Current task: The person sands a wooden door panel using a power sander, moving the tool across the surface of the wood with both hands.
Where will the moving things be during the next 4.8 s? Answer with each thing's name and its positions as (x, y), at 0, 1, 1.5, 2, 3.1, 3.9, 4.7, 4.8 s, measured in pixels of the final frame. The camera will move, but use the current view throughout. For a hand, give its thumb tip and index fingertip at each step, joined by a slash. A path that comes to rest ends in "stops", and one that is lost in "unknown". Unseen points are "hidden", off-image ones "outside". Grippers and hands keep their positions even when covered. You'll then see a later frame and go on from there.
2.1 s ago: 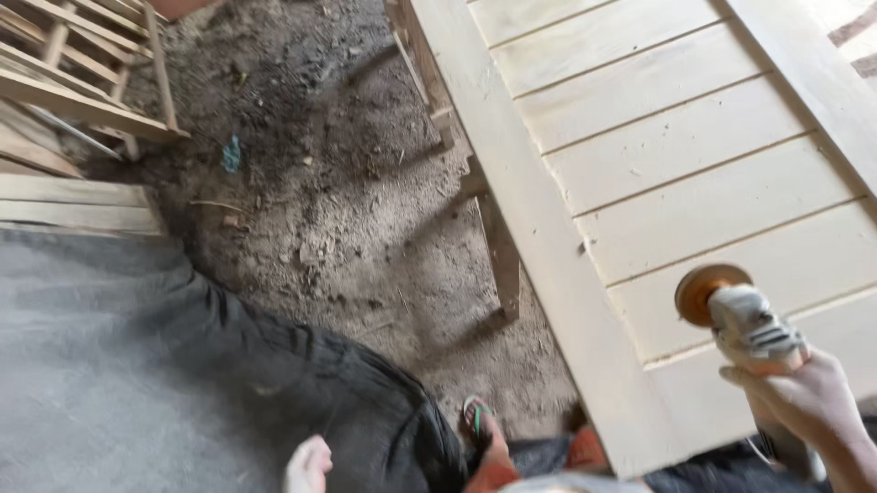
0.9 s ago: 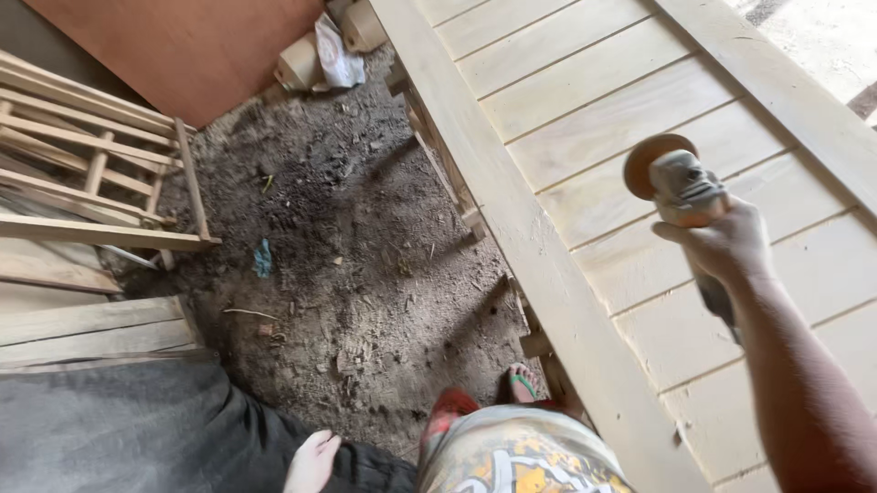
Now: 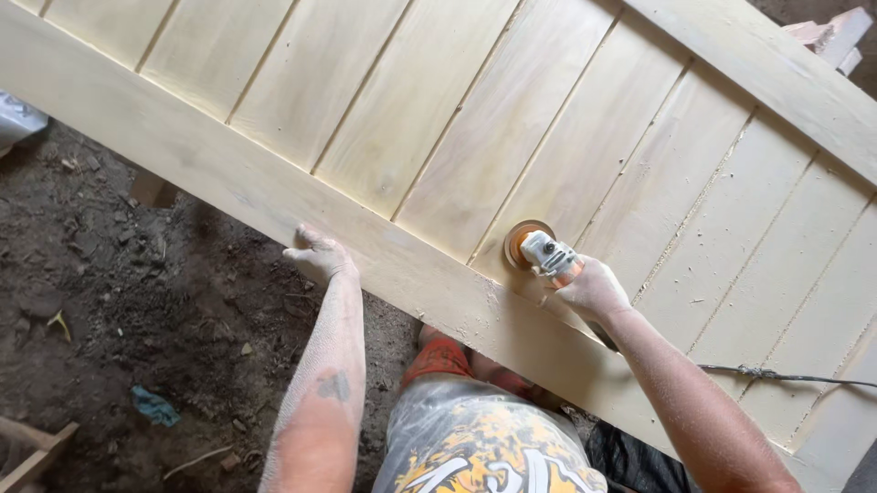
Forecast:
orange and grey disc sander: (559, 266) (537, 267) (507, 261) (549, 289) (502, 257) (595, 257) (602, 228) (620, 216)
right hand: (545, 285)/(556, 268) (529, 285)/(544, 280) (503, 284)/(519, 270) (539, 309)/(553, 303) (503, 280)/(517, 270) (592, 274)/(603, 270) (596, 251)/(606, 247) (608, 244)/(621, 240)

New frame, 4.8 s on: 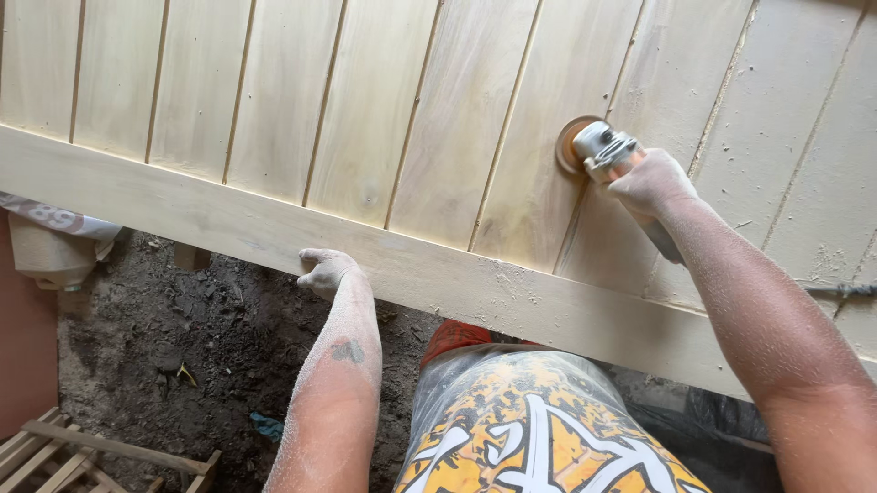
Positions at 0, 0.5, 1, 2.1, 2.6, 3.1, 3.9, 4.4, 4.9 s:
orange and grey disc sander: (615, 159) (588, 253) (567, 244) (537, 250) (516, 234) (564, 184) (552, 208) (568, 261) (599, 271)
right hand: (608, 193)/(624, 184) (579, 272)/(599, 264) (565, 266)/(582, 255) (541, 271)/(553, 252) (523, 261)/(535, 239) (553, 208)/(568, 205) (544, 230)/(564, 221) (569, 286)/(584, 269) (591, 295)/(612, 281)

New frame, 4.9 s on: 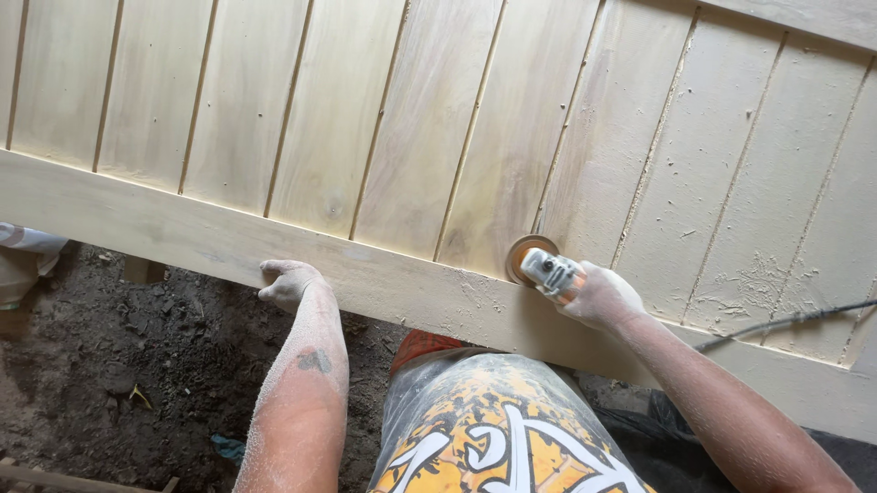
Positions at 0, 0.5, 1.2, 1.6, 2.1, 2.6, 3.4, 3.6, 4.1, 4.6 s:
orange and grey disc sander: (559, 278) (521, 244) (565, 184) (538, 267) (582, 138) (619, 39) (547, 63) (525, 144) (548, 183) (594, 17)
right hand: (552, 301)/(572, 288) (528, 267)/(540, 246) (557, 207)/(571, 206) (545, 287)/(556, 269) (584, 171)/(600, 164) (604, 74)/(627, 58) (541, 101)/(560, 88) (515, 165)/(531, 153) (541, 206)/(543, 186) (573, 60)/(592, 42)

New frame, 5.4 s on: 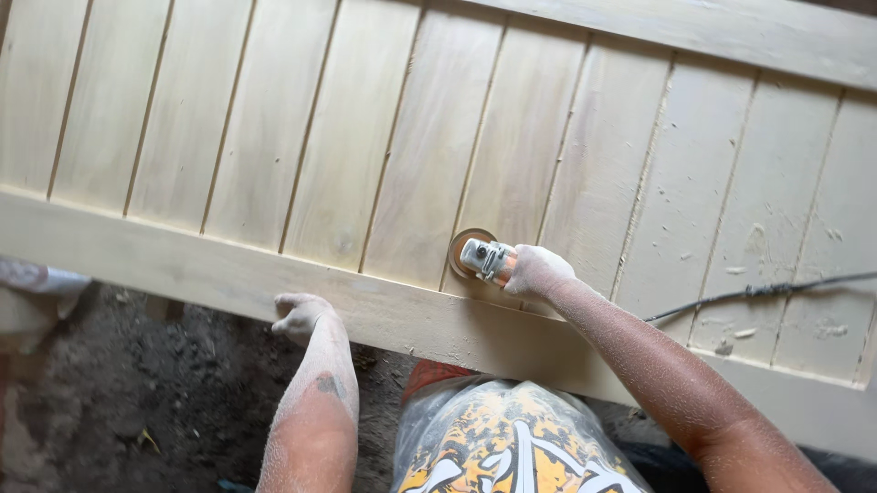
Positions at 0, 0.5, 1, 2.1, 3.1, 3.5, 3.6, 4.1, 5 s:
orange and grey disc sander: (495, 263) (567, 289) (570, 264) (667, 301) (575, 302) (572, 304) (593, 309) (654, 266) (690, 121)
left hand: (275, 299)/(281, 322) (275, 303)/(281, 322) (273, 301)/(280, 321) (353, 318)/(351, 333) (355, 323)/(349, 343) stops
right hand: (508, 285)/(516, 270) (582, 321)/(587, 301) (572, 294)/(579, 284) (664, 320)/(671, 310) (589, 328)/(594, 303) (584, 331)/(592, 303) (605, 336)/(612, 312) (668, 289)/(668, 276) (689, 155)/(702, 139)

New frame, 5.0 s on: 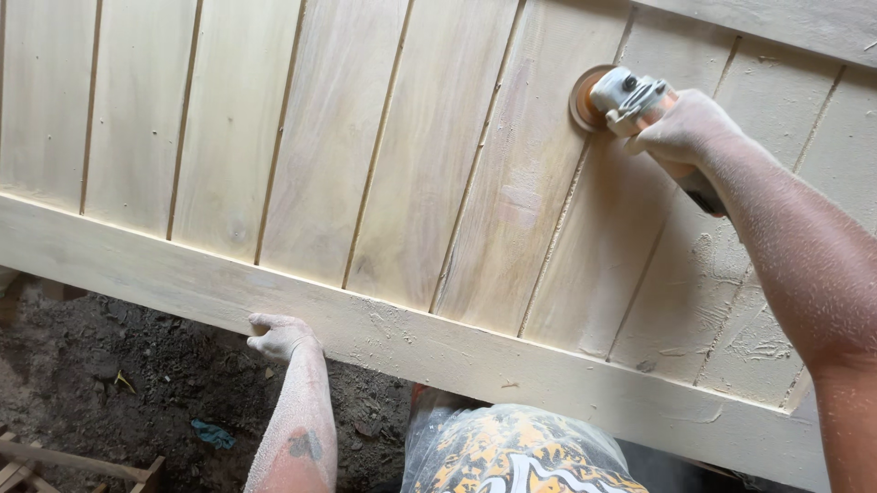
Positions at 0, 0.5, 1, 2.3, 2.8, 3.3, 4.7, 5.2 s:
orange and grey disc sander: (641, 110) (662, 47) (569, 32) (595, 200) (527, 295) (585, 160) (594, 182) (538, 289)
left hand: (250, 317)/(254, 334) (253, 318)/(259, 327) (249, 321)/(254, 316) (252, 316)/(256, 329) (251, 314)/(257, 328) (250, 316)/(252, 336) (250, 314)/(254, 327) (250, 314)/(256, 326)
right hand: (633, 153)/(655, 132) (641, 93)/(671, 61) (557, 55)/(588, 22) (594, 229)/(607, 219) (546, 323)/(553, 296) (581, 201)/(595, 179) (582, 222)/(601, 197) (533, 315)/(551, 293)

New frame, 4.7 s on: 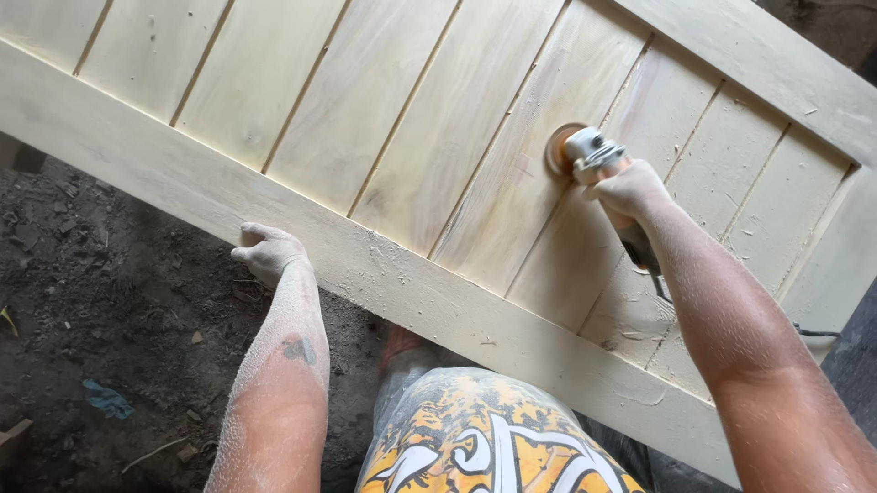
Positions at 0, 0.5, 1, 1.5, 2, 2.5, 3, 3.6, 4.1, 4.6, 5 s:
orange and grey disc sander: (603, 167) (539, 252) (512, 223) (491, 264) (543, 298) (476, 257) (531, 284) (527, 269) (538, 218) (515, 239) (500, 259)
right hand: (587, 199)/(604, 183) (533, 273)/(548, 259) (511, 249)/(524, 235) (488, 289)/(512, 270) (534, 323)/(553, 304) (476, 287)/(497, 263) (534, 308)/(550, 289) (529, 293)/(542, 273) (523, 245)/(544, 239) (515, 267)/(528, 252) (508, 285)/(518, 263)

